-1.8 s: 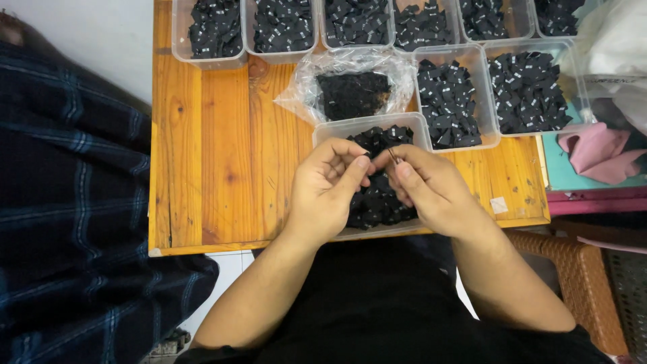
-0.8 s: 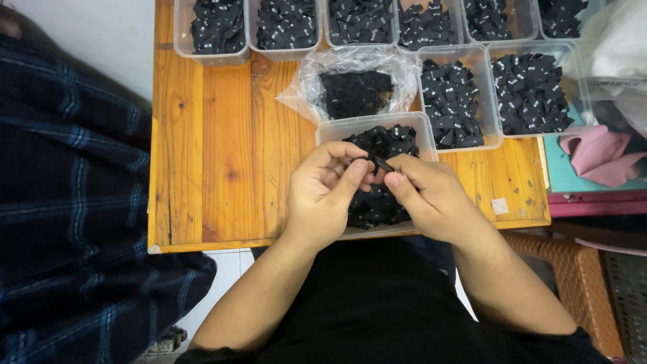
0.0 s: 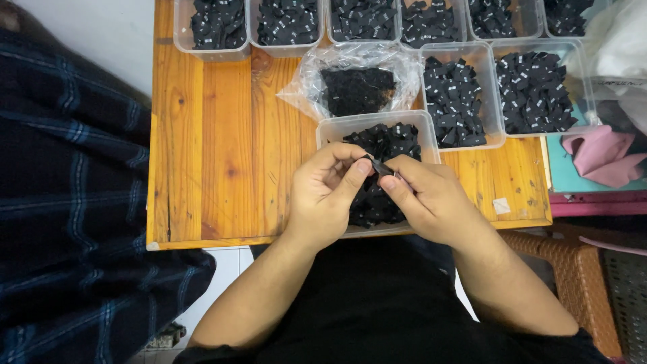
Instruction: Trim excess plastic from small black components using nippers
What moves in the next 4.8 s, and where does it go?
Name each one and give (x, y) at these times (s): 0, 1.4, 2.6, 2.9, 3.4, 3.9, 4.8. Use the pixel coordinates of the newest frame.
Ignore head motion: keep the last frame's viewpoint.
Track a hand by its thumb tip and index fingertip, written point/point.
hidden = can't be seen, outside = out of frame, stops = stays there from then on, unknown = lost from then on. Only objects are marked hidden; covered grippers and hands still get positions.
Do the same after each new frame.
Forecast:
right hand: (388, 177)/(382, 183) (390, 178)/(378, 171) (391, 172)/(376, 167) (391, 177)/(377, 172) (389, 177)/(376, 174) stops

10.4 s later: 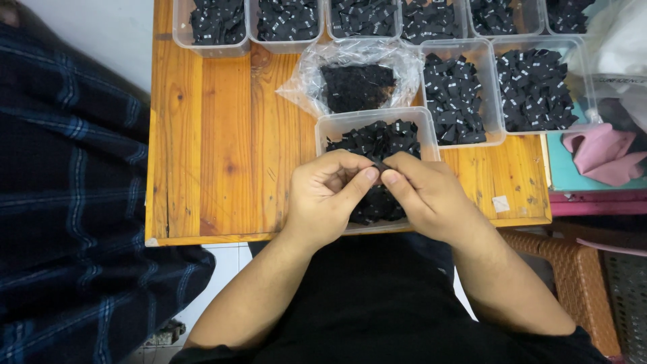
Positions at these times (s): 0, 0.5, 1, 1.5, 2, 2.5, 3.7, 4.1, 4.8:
pink-handled nippers: (383, 167) (405, 163) (413, 154) (416, 160) (418, 168) (419, 167) (427, 155) (405, 163) (389, 158)
small black size label: (374, 166) (381, 162) (380, 165) (383, 165) (384, 173) (384, 174) (386, 166) (368, 153) (365, 153)
left hand: (373, 168)/(376, 166) (374, 162)/(378, 158) (374, 166)/(379, 156) (372, 166)/(382, 158) (379, 172)/(370, 137) (378, 171)/(368, 140) (380, 171)/(380, 161) (365, 154)/(371, 143) (359, 153)/(363, 146)
right hand: (390, 174)/(377, 178) (384, 173)/(384, 144) (406, 156)/(383, 150) (394, 162)/(383, 151) (387, 174)/(385, 166) (388, 178)/(389, 171) (409, 164)/(396, 155) (407, 168)/(383, 157) (395, 165)/(377, 156)

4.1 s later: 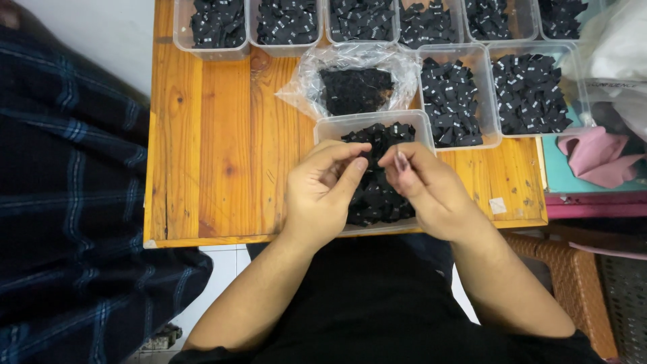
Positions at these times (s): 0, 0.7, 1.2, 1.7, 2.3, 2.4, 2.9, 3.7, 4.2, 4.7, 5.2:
pink-handled nippers: (402, 165) (387, 160) (380, 166) (379, 167) (379, 168) (380, 168) (379, 167) (380, 162) (387, 154) (402, 166) (401, 169)
small black size label: (366, 155) (363, 155) (353, 152) (349, 151) (349, 151) (349, 151) (350, 150) (352, 149) (364, 154) (366, 153) hidden
left hand: (363, 156)/(368, 145) (357, 155)/(361, 148) (350, 153)/(355, 146) (346, 151)/(351, 146) (346, 152)/(350, 146) (348, 152)/(350, 146) (349, 152)/(350, 147) (347, 153)/(355, 142) (356, 161)/(356, 135) (359, 163)/(353, 141) (277, 36)/(272, 26)
right hand: (405, 170)/(381, 159) (392, 167)/(375, 158) (384, 174)/(378, 177) (381, 177)/(379, 178) (380, 178)/(379, 179) (380, 178)/(378, 179) (380, 173)/(377, 178) (384, 169)/(379, 176) (394, 159)/(378, 166) (383, 175)/(384, 163) (380, 181)/(382, 167)

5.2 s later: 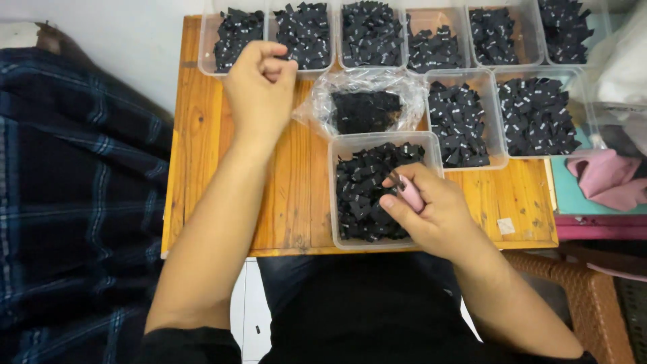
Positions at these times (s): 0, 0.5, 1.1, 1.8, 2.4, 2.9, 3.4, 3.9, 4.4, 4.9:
pink-handled nippers: (406, 189) (419, 183) (410, 177) (394, 176) (389, 170) (415, 173) (415, 164) (415, 160) (419, 161) (419, 164)
left hand: (291, 64)/(287, 55) (341, 99)/(349, 78) (392, 173)/(391, 160) (380, 167)/(382, 170) (370, 163)/(372, 161) (359, 165)/(367, 166) (371, 177)/(378, 170) (377, 177)/(383, 159) (380, 176)/(378, 154) (370, 170)/(373, 151)
right hand: (386, 200)/(389, 186) (404, 188)/(393, 185) (400, 182)/(398, 200) (387, 182)/(382, 194) (394, 176)/(384, 180) (412, 170)/(404, 171) (403, 174)/(398, 166) (403, 169)/(396, 163) (398, 171)/(396, 165) (398, 173)/(395, 171)

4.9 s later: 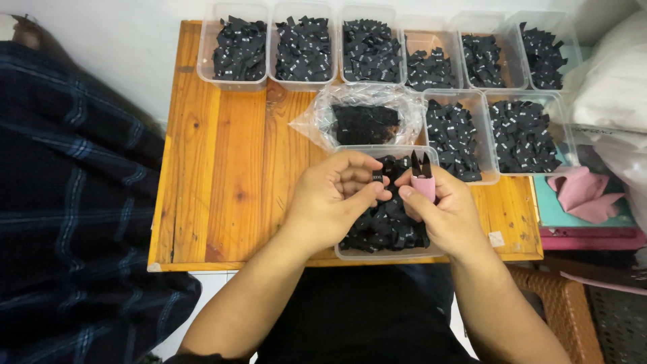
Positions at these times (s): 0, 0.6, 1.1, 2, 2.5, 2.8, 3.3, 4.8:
small black size label: hidden hidden hidden hidden hidden (374, 188) (388, 191) (380, 187)
left hand: (378, 186)/(381, 167) (379, 181)/(378, 158) (354, 67)/(355, 59) (354, 189)/(362, 186) (360, 187)/(364, 187) (370, 192)/(375, 188) (385, 199)/(388, 182) (376, 192)/(377, 189)

